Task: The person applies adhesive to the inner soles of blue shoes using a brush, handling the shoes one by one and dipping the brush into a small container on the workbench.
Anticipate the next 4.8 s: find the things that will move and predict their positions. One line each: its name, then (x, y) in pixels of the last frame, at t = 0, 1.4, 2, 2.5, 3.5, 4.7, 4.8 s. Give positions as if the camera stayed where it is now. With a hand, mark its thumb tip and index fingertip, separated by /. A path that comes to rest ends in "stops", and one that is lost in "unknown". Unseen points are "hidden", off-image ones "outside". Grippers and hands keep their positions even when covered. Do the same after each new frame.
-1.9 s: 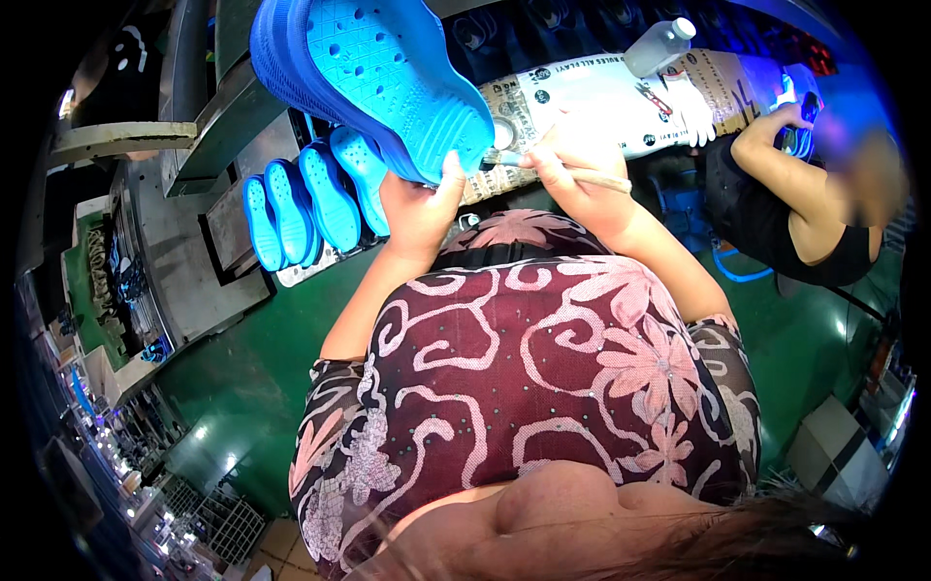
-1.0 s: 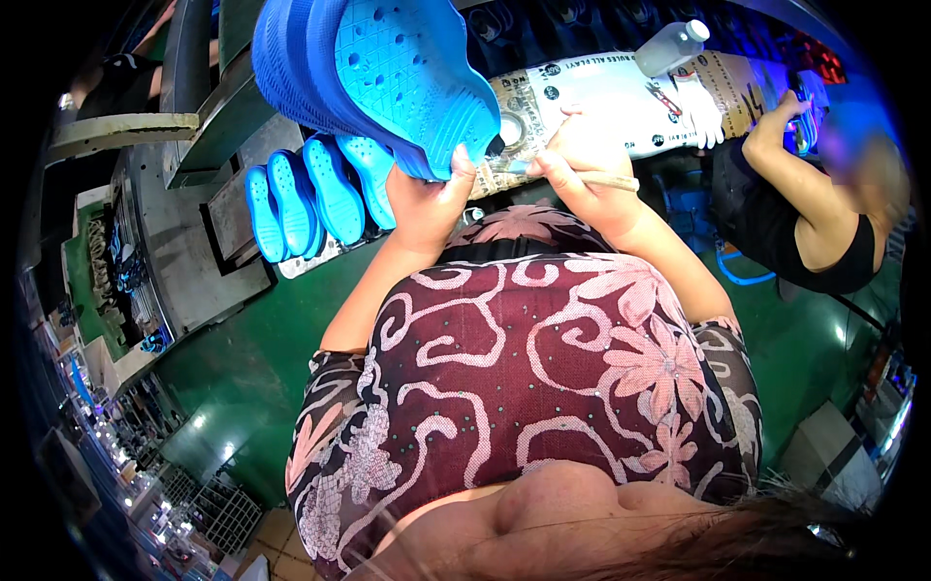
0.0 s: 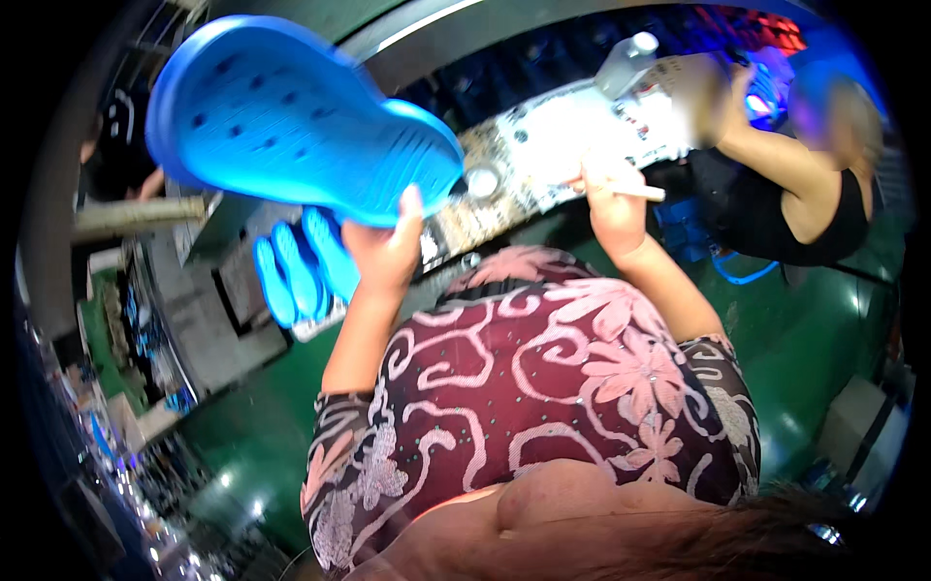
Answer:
wooden-handled glue brush: (611, 187) (560, 184) (562, 188) (525, 182) (487, 209) (503, 199) (515, 197)
blue shoe sole: (333, 254) (333, 254) (345, 226) (280, 277) (298, 187) (303, 185) (311, 185)
left hand: (413, 195)/(389, 167) (330, 280)/(314, 271) (360, 243)/(357, 248) (359, 283)/(336, 270) (399, 231)/(364, 205) (404, 222)/(381, 201) (406, 224)/(387, 202)
right hand: (584, 165)/(573, 179) (546, 160)/(535, 183) (555, 169)/(546, 189) (522, 158)/(511, 176) (461, 205)/(478, 211) (483, 186)/(485, 202) (490, 182)/(492, 198)

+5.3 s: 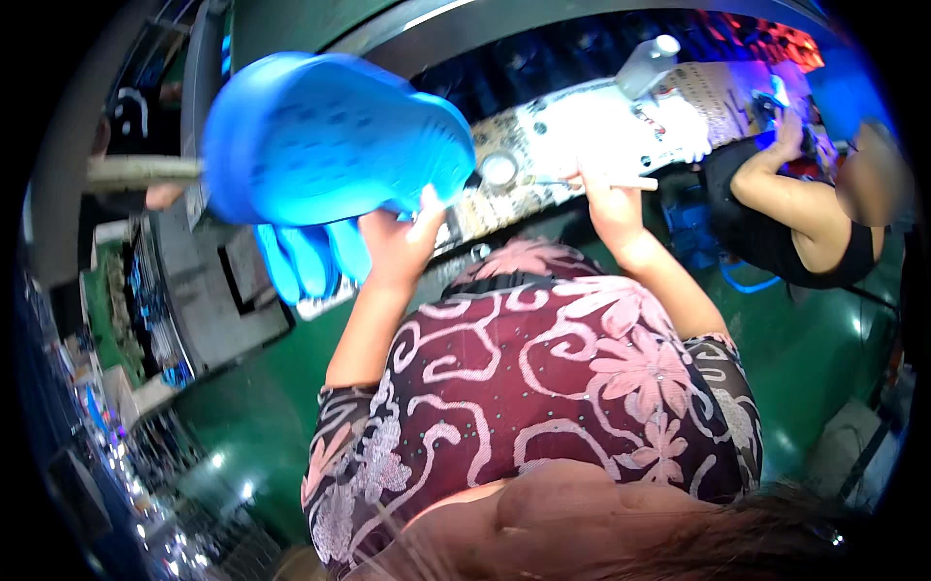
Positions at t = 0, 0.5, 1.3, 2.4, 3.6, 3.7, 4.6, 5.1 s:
wooden-handled glue brush: (599, 182) (638, 205) (597, 190) (526, 161) (565, 186) (564, 190) (566, 200) (564, 208)
blue shoe sole: (337, 142) outside hidden hidden hidden hidden hidden hidden
blue shoe sole: (310, 259) (310, 259) (310, 259) (310, 286) (436, 119) (456, 122) (482, 149) (486, 154)
left hand: (431, 193)/(413, 166) outside (336, 279)/(323, 273) (344, 328)/(347, 318) (465, 203)/(440, 174) (470, 211)/(447, 177) (472, 227)/(436, 188) (474, 223)/(445, 186)
right hand: (581, 162)/(569, 175) (640, 181)/(620, 194) (586, 171)/(575, 191) (520, 160)/(522, 160) (559, 178)/(552, 188) (553, 178)/(549, 186) (548, 191)/(552, 194) (552, 200)/(554, 205)

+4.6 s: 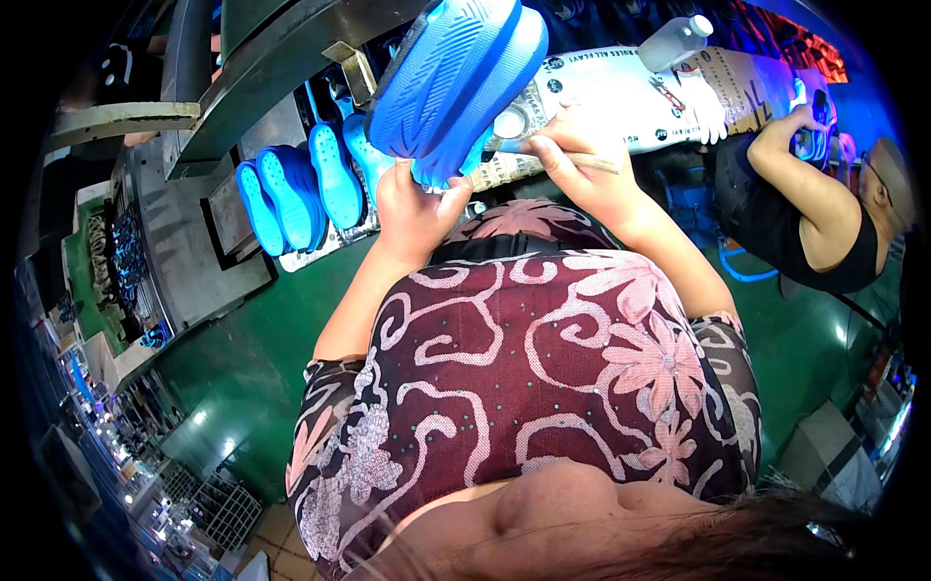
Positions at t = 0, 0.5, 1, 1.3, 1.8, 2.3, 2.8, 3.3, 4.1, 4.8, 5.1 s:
wooden-handled glue brush: (553, 153) (551, 162) (554, 155) (545, 154) (581, 155) (648, 154) (634, 158) (603, 142) (587, 148) (631, 139) (643, 149)
blue shoe sole: (455, 84) (462, 90) (457, 85) (455, 84) (505, 98) (417, 44) hidden hidden hidden hidden hidden
blue shoe sole: (365, 157) (365, 157) (365, 157) (365, 157) (365, 157) (365, 157) (365, 157) (365, 157) (365, 157) (367, 166) (341, 165)
left hand: (456, 176)/(418, 132) (459, 173)/(429, 131) (450, 168)/(417, 124) (450, 166)/(414, 123) (464, 176)/(426, 129) (397, 135)/(417, 81) unknown
right hand: (535, 142)/(539, 146) (538, 152)/(541, 158) (535, 145)/(539, 154) (532, 139)/(535, 150) (545, 136)/(549, 148) (635, 129)/(616, 135) (645, 140)/(622, 146) (604, 123)/(584, 133) (585, 130)/(570, 143) (637, 120)/(617, 130) (649, 130)/(627, 138)

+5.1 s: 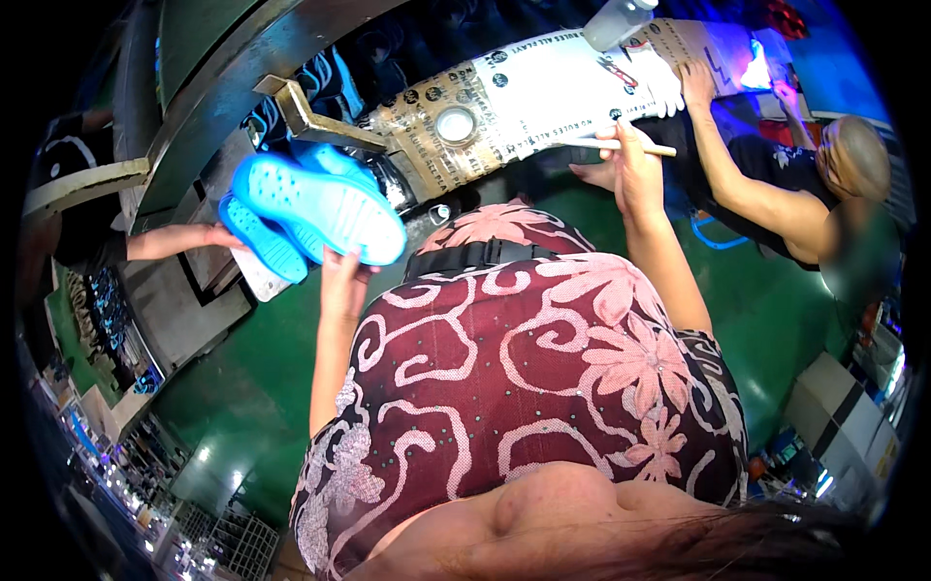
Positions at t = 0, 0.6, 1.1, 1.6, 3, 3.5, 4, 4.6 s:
wooden-handled glue brush: (617, 145) (515, 166) (519, 163) (499, 176) (528, 159) (583, 161) (605, 197) (654, 216)
blue shoe sole: (320, 208) (285, 148) (285, 144) (281, 146) (284, 140) (279, 117) outside hidden
left hand: (356, 247)/(342, 223) (384, 189)/(340, 162) (386, 185)/(341, 155) (387, 182)/(341, 153) (394, 171)/(345, 145) (376, 169)/(319, 141) outside (349, 218)/(355, 211)
right hand: (623, 126)/(600, 134) (488, 157)/(489, 169) (495, 153)/(495, 164) (473, 174)/(481, 175) (509, 148)/(500, 158) (568, 142)/(555, 152) (612, 179)/(592, 190) (674, 205)/(653, 205)

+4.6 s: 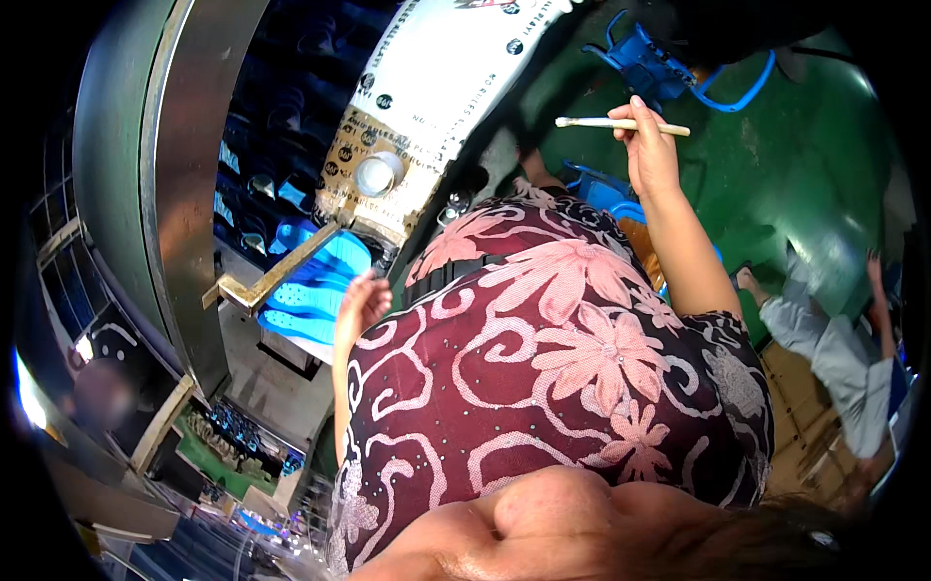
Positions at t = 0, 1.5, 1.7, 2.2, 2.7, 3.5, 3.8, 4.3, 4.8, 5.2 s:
wooden-handled glue brush: (623, 125) (616, 74) (595, 97) (629, 93) (722, 163) (673, 80) (579, 56) (421, 114) (386, 150) (391, 150)
blue shoe sole: (327, 247) (406, 263) (398, 267) (373, 176) hidden hidden hidden hidden hidden hidden
blue shoe sole: hidden (323, 290) (323, 290) hidden hidden (397, 153) (357, 263) (355, 340) (386, 340) (395, 356)
left hand: (366, 282)/(371, 269) (446, 286)/(445, 281) (422, 299)/(425, 293) (359, 254)/(354, 239) outside (392, 220)/(380, 183) (381, 304)/(371, 278) (400, 340)/(383, 318) (426, 334)/(413, 328) (433, 346)/(422, 342)
right hand: (636, 101)/(615, 114) (620, 44)/(608, 62) (594, 68)/(584, 87) (643, 70)/(624, 86) (740, 161)/(723, 160) (688, 57)/(672, 72) (585, 25)/(576, 47) (404, 103)/(412, 118) (381, 156)/(384, 152) (384, 159)/(387, 152)

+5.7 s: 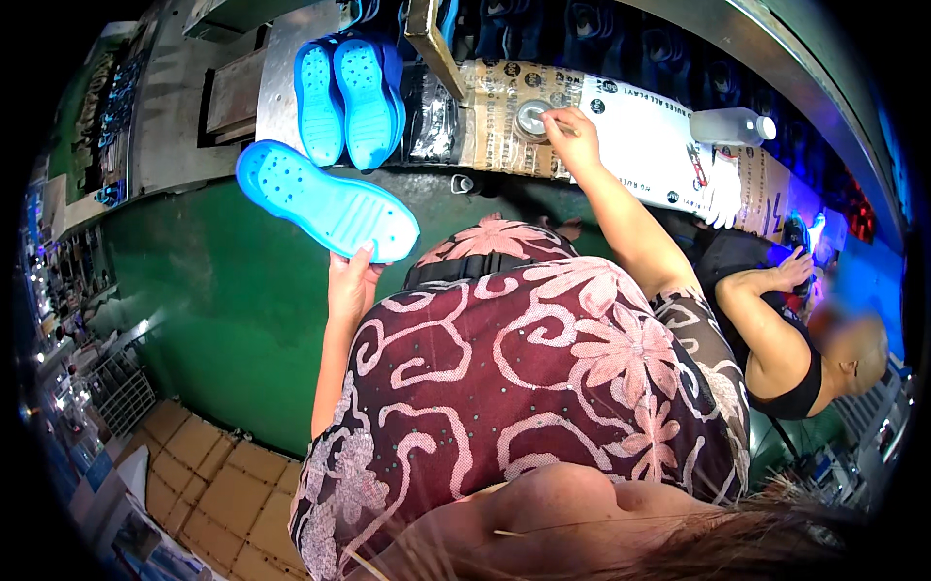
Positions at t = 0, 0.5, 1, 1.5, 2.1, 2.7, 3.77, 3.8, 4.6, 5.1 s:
wooden-handled glue brush: (559, 123) (570, 123) (622, 185) (621, 183) (637, 197) (631, 203) (681, 247) (682, 247) (681, 194) (609, 151)
blue shoe sole: (329, 202) (319, 155) (399, 42) (466, 44) (477, 54) (470, 57) (691, 58) (722, 53) hidden hidden
left hand: (368, 242)/(355, 222) (381, 200)/(359, 184) (468, 129)/(443, 99) (521, 139)/(509, 112) (527, 151)/(515, 122) (525, 150)/(516, 115) (719, 105)/(712, 83) (744, 93)/(739, 80) (354, 185)/(346, 174) (250, 169)/(239, 168)
right hand: (546, 120)/(546, 117) (560, 117)/(558, 119) (621, 168)/(603, 172) (613, 170)/(611, 175) (630, 181)/(625, 186) (618, 187)/(616, 191) (697, 233)/(673, 230) (700, 236)/(675, 233) (695, 178)/(669, 178) (645, 131)/(617, 135)

